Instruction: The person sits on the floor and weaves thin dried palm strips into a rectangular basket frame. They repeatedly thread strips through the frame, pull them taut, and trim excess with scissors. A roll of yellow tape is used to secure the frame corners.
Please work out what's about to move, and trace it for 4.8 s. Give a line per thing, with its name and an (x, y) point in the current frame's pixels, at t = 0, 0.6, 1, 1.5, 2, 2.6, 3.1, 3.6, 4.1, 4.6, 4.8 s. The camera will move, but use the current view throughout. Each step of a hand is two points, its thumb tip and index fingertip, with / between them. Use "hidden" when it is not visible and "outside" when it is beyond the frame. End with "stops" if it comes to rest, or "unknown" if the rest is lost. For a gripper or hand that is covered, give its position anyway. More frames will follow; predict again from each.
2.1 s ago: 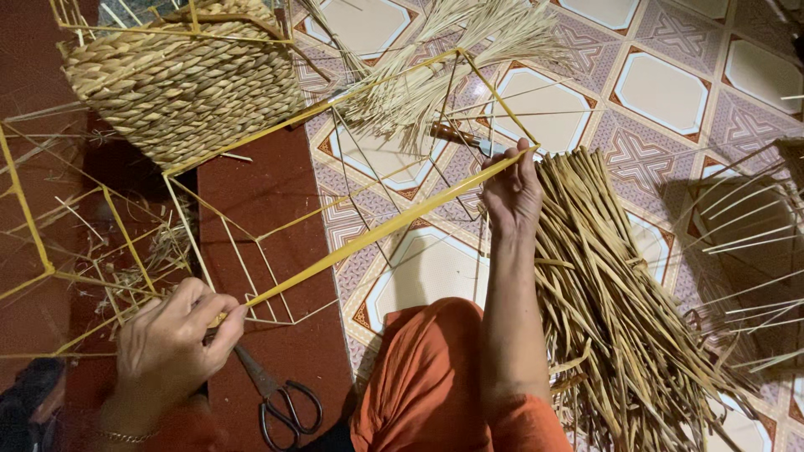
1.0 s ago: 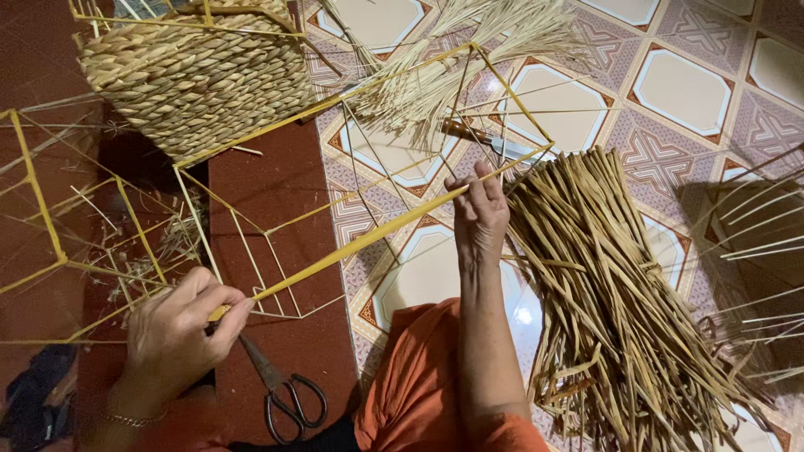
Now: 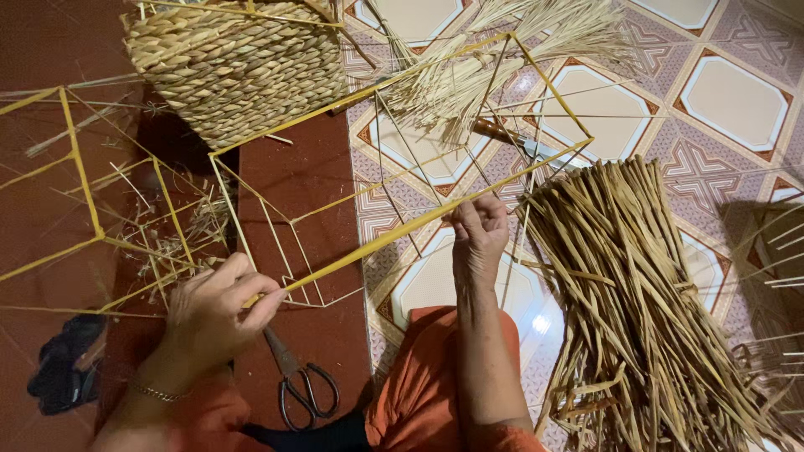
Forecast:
long rectangular wire basket frame: (400, 176) (402, 173) (397, 174) (398, 181) (398, 180) (393, 173) (403, 171) (402, 170) (407, 166) (405, 160) (408, 158)
left hand: (281, 298)/(272, 294) (279, 298)/(271, 296) (279, 299)/(270, 296) (281, 301)/(269, 301) (282, 299)/(269, 295) (277, 298)/(270, 294) (282, 296)/(273, 293) (284, 286)/(273, 291) (289, 289)/(277, 294) (297, 290)/(281, 290) (299, 290)/(282, 287)
right hand: (468, 202)/(475, 198) (468, 198)/(463, 200) (507, 179)/(497, 181) (570, 155)/(554, 153) (585, 147)/(570, 139) (531, 157)/(529, 162) (517, 167)/(507, 165) (460, 200)/(459, 199) (448, 210)/(442, 215) (400, 233)/(400, 225) (379, 243)/(380, 229)

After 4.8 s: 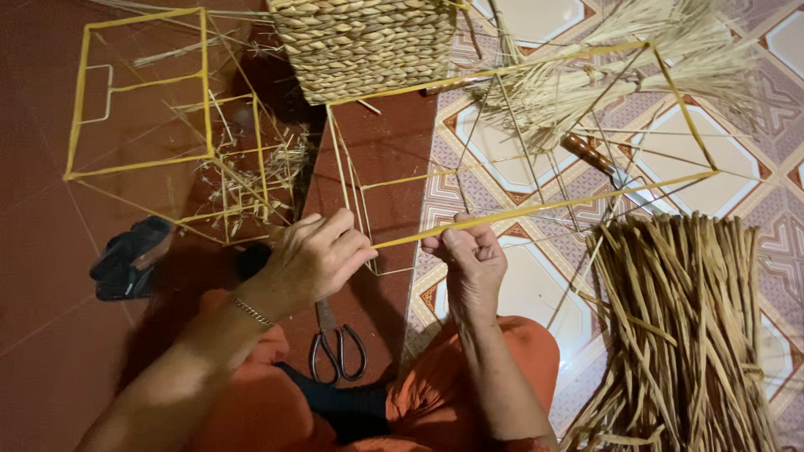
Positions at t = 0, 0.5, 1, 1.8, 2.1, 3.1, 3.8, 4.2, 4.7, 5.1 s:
long rectangular wire basket frame: (511, 156) (511, 156) (513, 156) (505, 162) (505, 164) (500, 169) (501, 166) (489, 168) (491, 157) (507, 162)
roll of yellow tape: hidden (277, 236) (277, 238) (275, 245) hidden hidden hidden hidden (289, 248) (324, 275)
left hand: (372, 256)/(358, 249) (371, 253)/(368, 243) (369, 254)/(376, 239) (369, 257)/(364, 251) (367, 257)/(361, 252) (362, 256)/(354, 258) (360, 260)/(354, 256) (347, 261)/(344, 258) (382, 276)/(366, 276) (406, 289)/(388, 294)
right hand: (454, 232)/(457, 220) (410, 244)/(416, 223) (398, 248)/(406, 224) (498, 218)/(492, 224) (527, 214)/(519, 222) (546, 210)/(533, 210) (561, 215)/(568, 193) (644, 191)/(635, 195) (692, 145)/(676, 142) (706, 141)/(668, 147)

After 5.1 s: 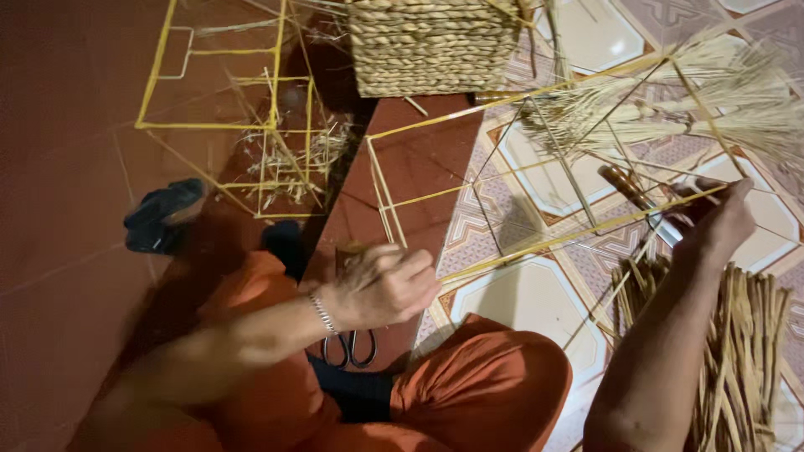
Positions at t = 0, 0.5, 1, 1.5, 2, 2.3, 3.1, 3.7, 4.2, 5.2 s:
long rectangular wire basket frame: (546, 176) (520, 166) (556, 187) (557, 202) (541, 214) (490, 179) (472, 152) (491, 161) (487, 157) (482, 166)
roll of yellow tape: (357, 257) (370, 273) (431, 319) (436, 324) (406, 381) (405, 393) (471, 315) (381, 263) (335, 227) hidden
left hand: (434, 283)/(415, 286) (437, 310)/(440, 289) (404, 350)/(408, 336) (418, 372)/(434, 346) (383, 441)/(395, 412) (379, 440)/(400, 419) (468, 333)/(479, 324) (377, 242)/(376, 254) (368, 245)/(331, 235) (388, 255)/(379, 250)
right hand: (746, 185)/(705, 186) (464, 298)/(451, 286) (501, 295)/(489, 296) (521, 313)/(506, 312) (488, 335)/(473, 350) (482, 327)/(463, 333) (520, 294)/(514, 290) (546, 298)/(536, 299) (550, 300)/(537, 298) (469, 281)/(479, 278)

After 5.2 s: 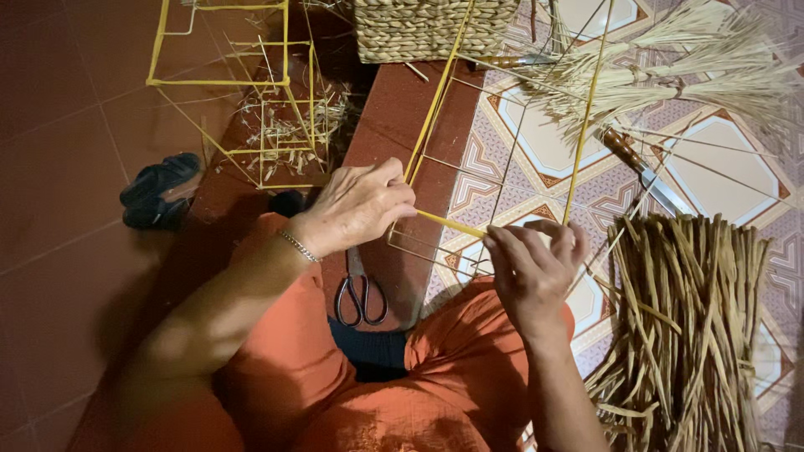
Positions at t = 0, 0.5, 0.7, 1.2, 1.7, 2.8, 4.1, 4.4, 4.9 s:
long rectangular wire basket frame: (502, 126) (506, 133) (508, 124) (514, 121) (522, 120) (504, 135) (494, 120) stops
roll of yellow tape: hidden hidden hidden (367, 190) hidden (372, 215) hidden hidden hidden
black-handled scissors: (358, 282) (358, 282) (358, 282) (358, 282) (358, 282) (358, 282) (393, 315) (426, 349) (421, 324)
left hand: (412, 212)/(403, 208) (422, 216)/(403, 205) (430, 223)/(414, 213) (439, 223)/(437, 220) (443, 233)/(428, 227) (451, 225)/(433, 226) (431, 212)/(428, 204) (432, 216)/(423, 209) (423, 213)/(420, 213)
right hand: (489, 235)/(498, 231) (529, 232)/(543, 231) (548, 235)/(569, 238) (495, 245)/(488, 231) (521, 233)/(505, 224) (454, 282)/(442, 281) (389, 331)/(401, 308) (434, 374)/(437, 339) (454, 350)/(431, 316)

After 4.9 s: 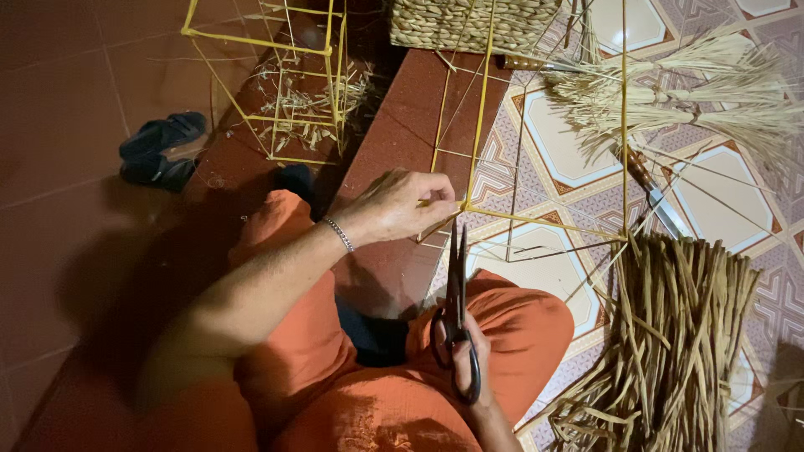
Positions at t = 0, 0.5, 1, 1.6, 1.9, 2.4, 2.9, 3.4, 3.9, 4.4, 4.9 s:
long rectangular wire basket frame: (538, 116) (538, 116) (538, 116) (538, 116) (538, 116) (555, 152) (555, 161) (591, 89) (588, 65) stops
roll of yellow tape: hidden hidden hidden hidden (384, 227) (443, 243) (460, 159) (399, 87) (454, 215) (504, 219) (516, 222)
black-handled scissors: (457, 314) (454, 271) (434, 269) (381, 285) (371, 284) (397, 282) stops
left hand: (451, 207)/(446, 207) (450, 209)/(440, 211) (419, 208)/(411, 217) (424, 250)/(421, 250) (437, 246)/(434, 244) (460, 219)/(454, 218) (486, 69)/(487, 73) outside (489, 185)/(489, 189) (523, 219)/(535, 212) (513, 253)/(530, 188)
right hand: (465, 343)/(439, 309) (460, 298)/(438, 261) (423, 289)/(422, 265) (372, 279)/(386, 260) (370, 290)/(377, 272) (499, 312)/(532, 315) (580, 317)/(556, 305) (738, 149)/(696, 162) (739, 137)/(721, 123) (540, 225)/(552, 210) (594, 208)/(589, 205)

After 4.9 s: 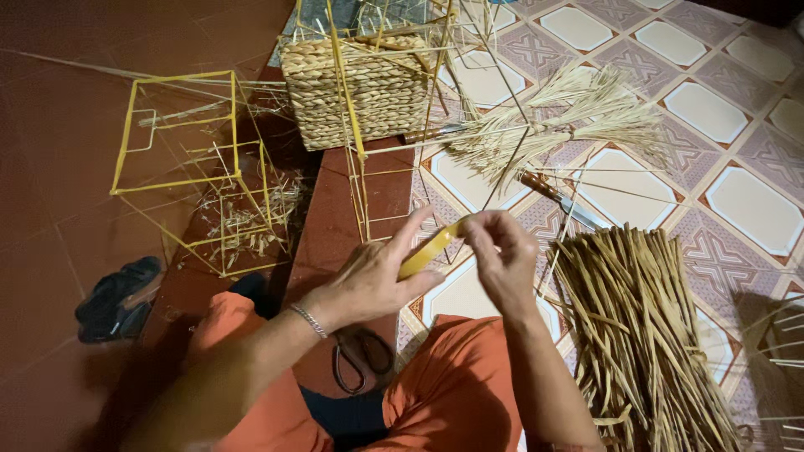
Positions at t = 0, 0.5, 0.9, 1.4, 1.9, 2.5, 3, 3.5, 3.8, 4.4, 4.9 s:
long rectangular wire basket frame: (430, 126) (430, 126) (430, 126) (430, 126) (433, 133) (426, 134) (428, 134) (427, 132) (425, 144) (421, 145) (428, 148)
roll of yellow tape: (423, 255) (443, 191) (450, 166) (440, 176) (419, 162) (341, 163) (338, 159) (343, 164) (346, 167) (352, 174) hidden
left hand: (429, 279)/(425, 226) (456, 193)/(459, 190) (469, 169)/(469, 174) (459, 175)/(463, 171) (423, 144)/(420, 153) (370, 160)/(325, 166) (361, 154)/(333, 155) (367, 158)/(360, 158) (367, 164)/(351, 160) (365, 161)/(360, 162) (376, 153)/(352, 162)
right hand: (472, 224)/(469, 223) (540, 140)/(545, 140) (539, 123)/(541, 131) (537, 122)/(543, 126) (539, 122)/(551, 125) (532, 123)/(549, 122) (532, 127)/(549, 123) (525, 136)/(514, 129) (509, 139)/(515, 135) (521, 121)/(521, 128) (469, 218)/(487, 205)

